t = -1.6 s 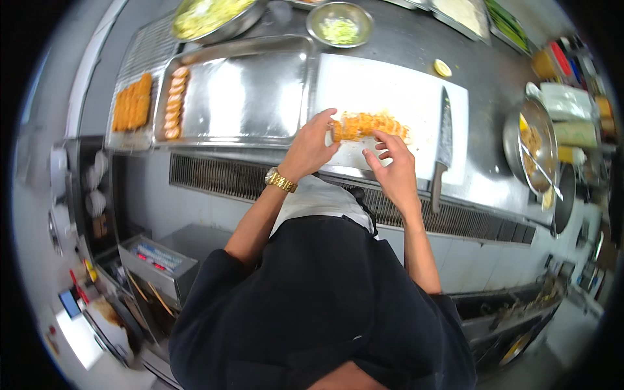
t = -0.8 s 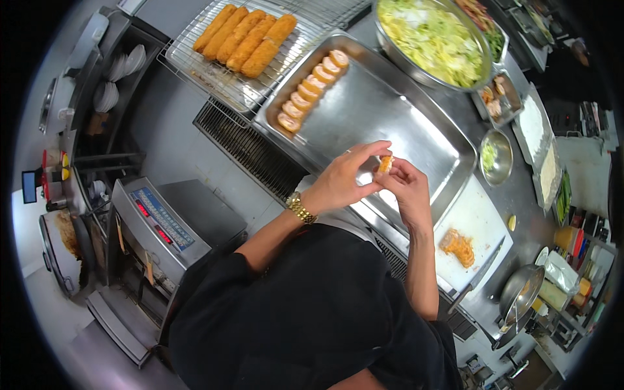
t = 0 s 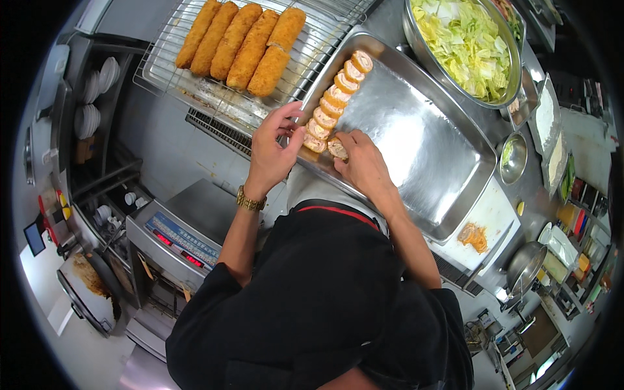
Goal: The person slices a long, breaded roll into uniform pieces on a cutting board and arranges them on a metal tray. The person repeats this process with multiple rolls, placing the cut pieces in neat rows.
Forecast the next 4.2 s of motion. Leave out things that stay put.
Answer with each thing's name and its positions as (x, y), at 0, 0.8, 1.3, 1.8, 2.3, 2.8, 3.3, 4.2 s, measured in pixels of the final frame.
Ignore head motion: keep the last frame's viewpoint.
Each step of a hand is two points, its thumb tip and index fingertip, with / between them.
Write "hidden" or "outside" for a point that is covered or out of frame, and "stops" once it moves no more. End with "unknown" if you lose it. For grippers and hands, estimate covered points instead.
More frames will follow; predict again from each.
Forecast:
breaded roll slice: (337, 147) (381, 68) stops
breaded roll slice: hidden hidden hidden hidden (460, 229) (466, 228) (376, 83) (377, 77)
left hand: (301, 130)/(300, 104) (361, 69)/(364, 50) (359, 70)/(363, 42) (447, 206)/(463, 195) (450, 231)/(472, 216) (457, 235)/(476, 212) (376, 89)/(363, 59) (371, 86)/(365, 55)
right hand: (339, 161)/(340, 139) (377, 81)/(388, 63) (374, 79)/(393, 66) (471, 241)/(481, 237) (453, 245)/(457, 242) (458, 244)/(466, 240) (470, 240)/(478, 236) (455, 238)/(463, 232)

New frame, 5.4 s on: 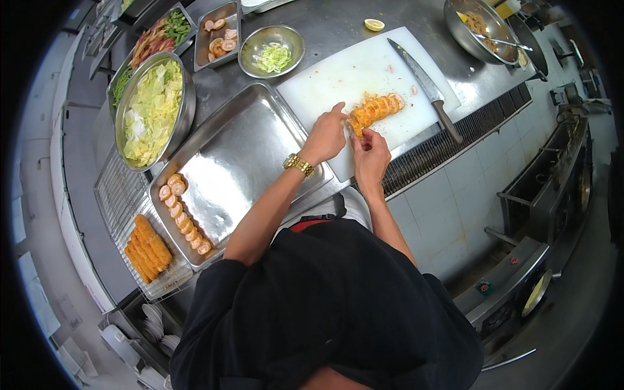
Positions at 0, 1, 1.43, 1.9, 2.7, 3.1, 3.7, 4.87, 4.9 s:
breaded roll slice: (355, 126) (360, 142) (349, 140) (214, 182) (186, 192) (190, 191) (182, 196) stops
left hand: (340, 127)/(343, 106) (342, 137)/(352, 118) (336, 141)/(335, 118) (209, 188)/(205, 185) (191, 201)/(174, 190) (196, 197)/(185, 185) (298, 151)/(286, 130) (360, 132)/(349, 115) (361, 132)/(350, 114)
right hand: (354, 138)/(364, 130) (365, 149)/(369, 143) (355, 145)/(360, 136) (220, 182)/(220, 174) (197, 187)/(196, 179) (219, 185)/(219, 176) (399, 141)/(404, 134) (356, 146)/(364, 136) (356, 145)/(364, 135)

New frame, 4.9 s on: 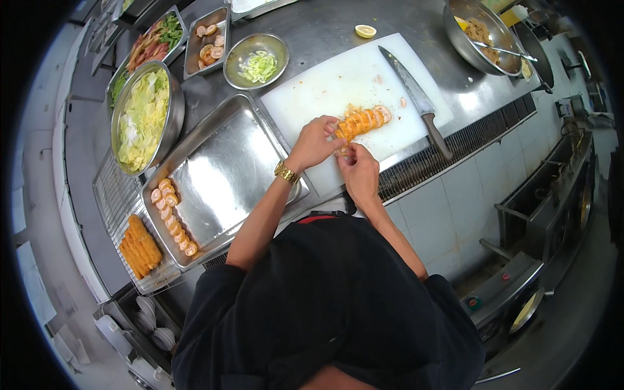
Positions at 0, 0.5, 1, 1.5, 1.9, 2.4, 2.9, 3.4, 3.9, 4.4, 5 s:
breaded roll slice: (341, 135) (344, 130) (234, 156) (183, 202) (179, 203) (183, 200) (176, 204) stops
breaded roll slice: hidden hidden hidden hidden hidden hidden (338, 128) (350, 124) (347, 125) (323, 122) (185, 210)
breaded roll slice: hidden hidden hidden hidden hidden hidden hidden hidden (356, 122) (354, 121) (239, 157)
left hand: (344, 141)/(335, 122) (350, 143)/(338, 117) (247, 155)/(221, 148) (180, 209)/(166, 200) (180, 213)/(164, 200) (187, 209)/(179, 194) (243, 175)/(235, 157) (350, 144)/(346, 118) (348, 138)/(346, 111) (334, 133)/(324, 114) (196, 207)/(181, 207)
right hand: (339, 154)/(349, 144) (346, 149)/(352, 140) (251, 162)/(244, 152) (189, 200)/(191, 195) (190, 199)/(190, 186) (191, 198)/(186, 188) (348, 145)/(356, 138) (374, 144)/(372, 116) (362, 129)/(355, 115) (361, 134)/(352, 111) (256, 163)/(236, 147)

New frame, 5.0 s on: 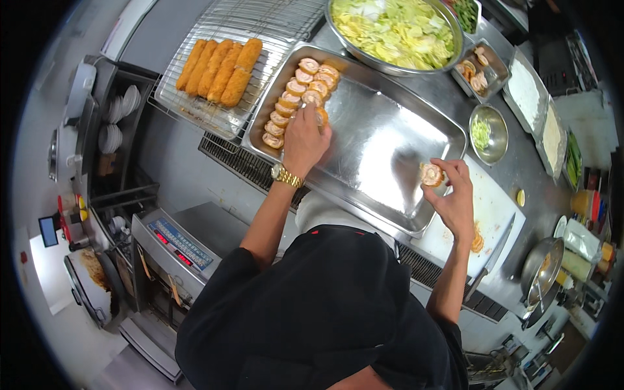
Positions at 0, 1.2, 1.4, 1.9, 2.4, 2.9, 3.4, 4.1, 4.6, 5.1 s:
breaded roll slice: (320, 116) (308, 106) stops
breaded roll slice: (432, 175) (305, 118) stops
breaded roll slice: hidden hidden hidden hidden hidden hidden (472, 233) (466, 230) (467, 211) (333, 166)
breaded roll slice: hidden hidden hidden hidden hidden hidden hidden (466, 233) (466, 234) (433, 194)
left hand: (325, 125)/(314, 106) (278, 113)/(274, 98) (294, 127)/(294, 107) (304, 102)/(310, 91) (303, 101)/(319, 95) (298, 101)/(319, 92) (396, 168)/(404, 157) (455, 232)/(469, 222) (463, 221)/(460, 208) (331, 169)/(334, 166)
right hand: (427, 188)/(432, 162) (316, 133)/(304, 108) (317, 134)/(315, 109) (329, 124)/(331, 124) (326, 110)/(329, 113) (331, 112)/(333, 110) (464, 244)/(471, 240) (457, 242)/(470, 228) (458, 242)/(470, 229) (428, 205)/(435, 182)

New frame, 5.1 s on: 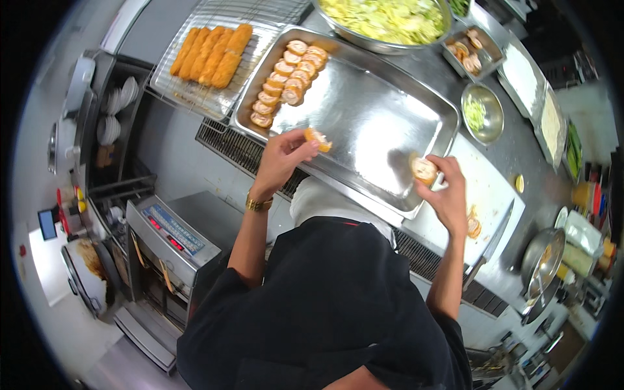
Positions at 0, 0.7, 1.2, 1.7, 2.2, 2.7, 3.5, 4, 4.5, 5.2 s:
breaded roll slice: (318, 140) (243, 135) (253, 117) (286, 118) (277, 116) (281, 121) stops
breaded roll slice: (424, 171) (277, 104) stops
left hand: (316, 144)/(320, 142) (246, 139)/(253, 140) (259, 129)/(255, 126) (294, 129)/(280, 118) (267, 112)/(277, 102) (277, 120)/(285, 113) (279, 109)/(287, 98) (278, 109)/(286, 98) (268, 92)/(273, 83) (256, 88)/(258, 79)
right hand: (419, 184)/(426, 159) (302, 118)/(283, 99) (296, 123)/(288, 98) (295, 123)/(298, 121) (296, 130)/(298, 129) (303, 123)/(305, 119) (304, 121)/(306, 116) (302, 123)/(309, 115) (307, 113)/(311, 106) (309, 100)/(314, 95)

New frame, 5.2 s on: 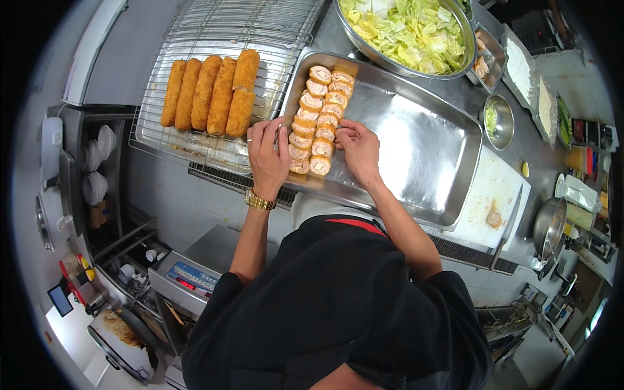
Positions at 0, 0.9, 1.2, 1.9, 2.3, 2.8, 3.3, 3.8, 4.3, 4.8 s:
left hand: (282, 129)/(282, 119) (315, 128)/(327, 113) (313, 126)/(329, 120) (319, 126)/(329, 120) (319, 126)/(331, 119) (315, 134)/(325, 133) (316, 132)/(326, 132) (318, 120)/(332, 108) (313, 117)/(334, 93) (317, 109)/(343, 85)
right hand: (338, 131)/(339, 123) (343, 128)/(342, 126) (339, 136)/(337, 134) (334, 143)/(336, 143) (331, 155)/(335, 154) (329, 164)/(332, 160) (333, 160)/(334, 156) (344, 140)/(344, 130) (348, 123)/(346, 113) (348, 117)/(346, 105)

